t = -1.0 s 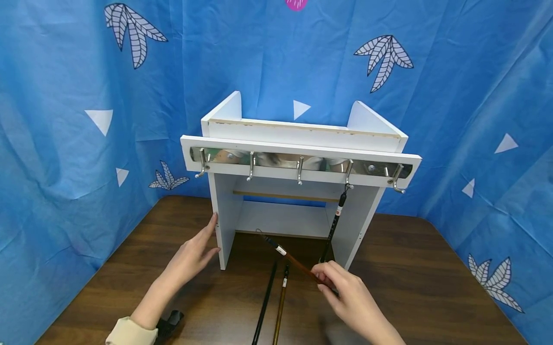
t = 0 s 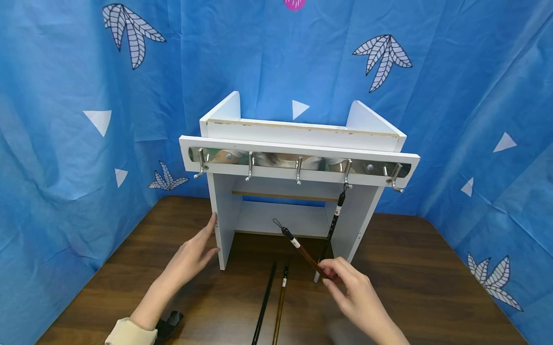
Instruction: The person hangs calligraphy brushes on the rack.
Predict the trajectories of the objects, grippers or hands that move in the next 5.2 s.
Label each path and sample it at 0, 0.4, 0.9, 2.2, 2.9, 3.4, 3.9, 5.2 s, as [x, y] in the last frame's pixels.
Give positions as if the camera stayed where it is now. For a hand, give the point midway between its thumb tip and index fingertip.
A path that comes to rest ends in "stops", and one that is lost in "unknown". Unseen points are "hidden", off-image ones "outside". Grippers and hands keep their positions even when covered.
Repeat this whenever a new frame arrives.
reddish-brown calligraphy brush: [317, 267] [326, 258] [332, 256] [352, 250] [358, 248] [365, 246] [375, 249] [384, 247]
right hand: [322, 279] [331, 273] [336, 269] [351, 262] [357, 260] [365, 258] [374, 259] [383, 259]

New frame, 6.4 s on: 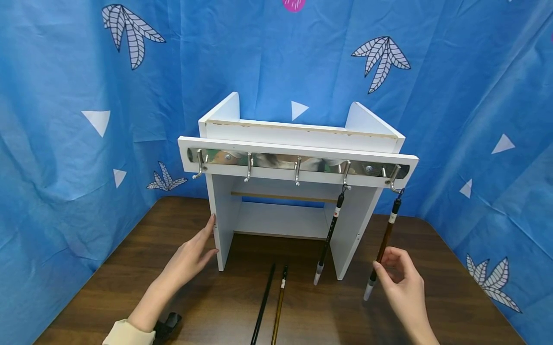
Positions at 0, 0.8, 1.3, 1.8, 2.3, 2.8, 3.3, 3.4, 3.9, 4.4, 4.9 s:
reddish-brown calligraphy brush: [382, 250] [381, 252] [381, 253] [381, 253] [379, 256] [376, 257] [375, 261] [375, 261] [372, 264] [374, 267] [379, 262]
right hand: [381, 261] [381, 262] [381, 263] [382, 263] [378, 265] [374, 268] [371, 271] [371, 271] [369, 274] [370, 275] [374, 272]

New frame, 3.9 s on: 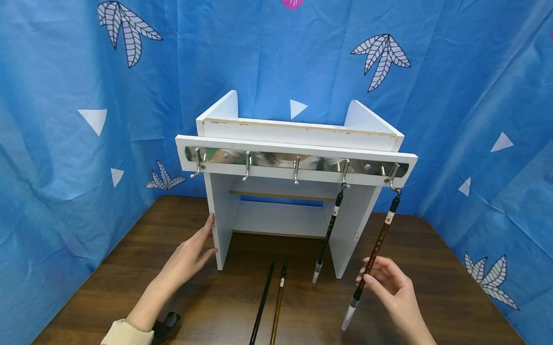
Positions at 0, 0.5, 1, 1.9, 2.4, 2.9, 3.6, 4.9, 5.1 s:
reddish-brown calligraphy brush: [371, 263] [373, 266] [378, 261] [382, 255] [382, 256] [385, 254] [385, 254] [382, 253] [381, 252]
right hand: [368, 272] [368, 274] [372, 271] [379, 265] [381, 264] [384, 263] [385, 264] [383, 262] [382, 260]

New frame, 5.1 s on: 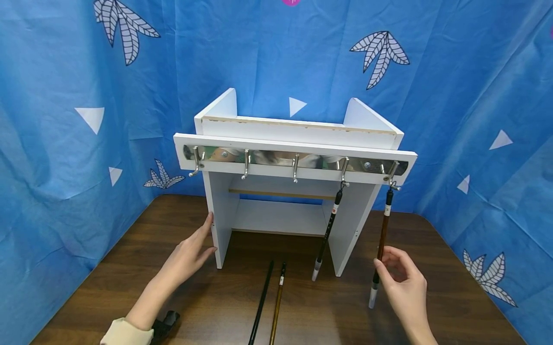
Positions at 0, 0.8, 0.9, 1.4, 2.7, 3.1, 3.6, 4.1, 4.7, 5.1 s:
reddish-brown calligraphy brush: [380, 250] [377, 249] [377, 249] [375, 246] [365, 240] stops
left hand: [211, 234] [211, 234] [210, 234] [210, 234] [210, 234] [210, 234] [211, 234] [215, 244] [227, 280] [242, 287]
right hand: [381, 258] [378, 256] [378, 256] [375, 255] [361, 252] [358, 254] [357, 267] [359, 271] [360, 259] [362, 255]

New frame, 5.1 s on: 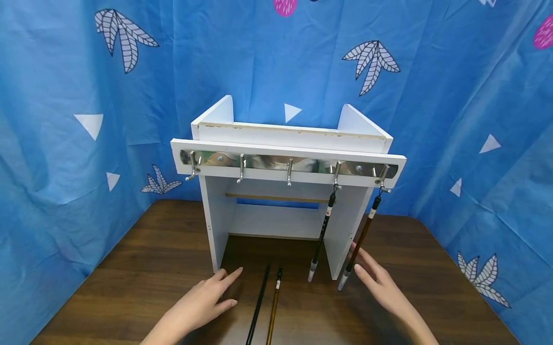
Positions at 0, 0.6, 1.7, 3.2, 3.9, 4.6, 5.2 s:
long black calligraphy brush: [256, 313] [256, 313] [249, 313] [250, 307] [252, 304] [254, 296] [251, 290]
left hand: [238, 290] [257, 297] [256, 305] [257, 295] [260, 284] [260, 277] [255, 269]

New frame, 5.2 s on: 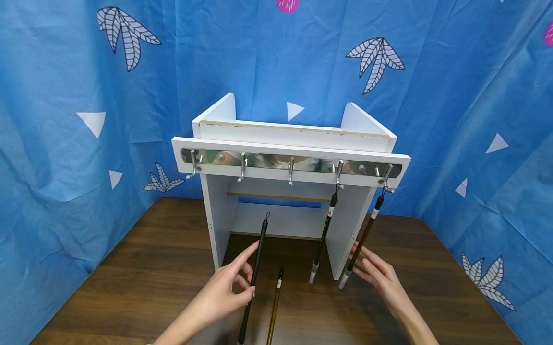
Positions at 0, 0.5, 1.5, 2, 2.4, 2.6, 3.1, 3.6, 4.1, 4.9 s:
long black calligraphy brush: [251, 289] [251, 288] [242, 285] [238, 280] [234, 276] [231, 272] [230, 268] [229, 264] [230, 262] [231, 258]
left hand: [256, 268] [254, 266] [246, 258] [242, 255] [237, 250] [233, 247] [230, 243] [231, 239] [231, 237] [233, 234]

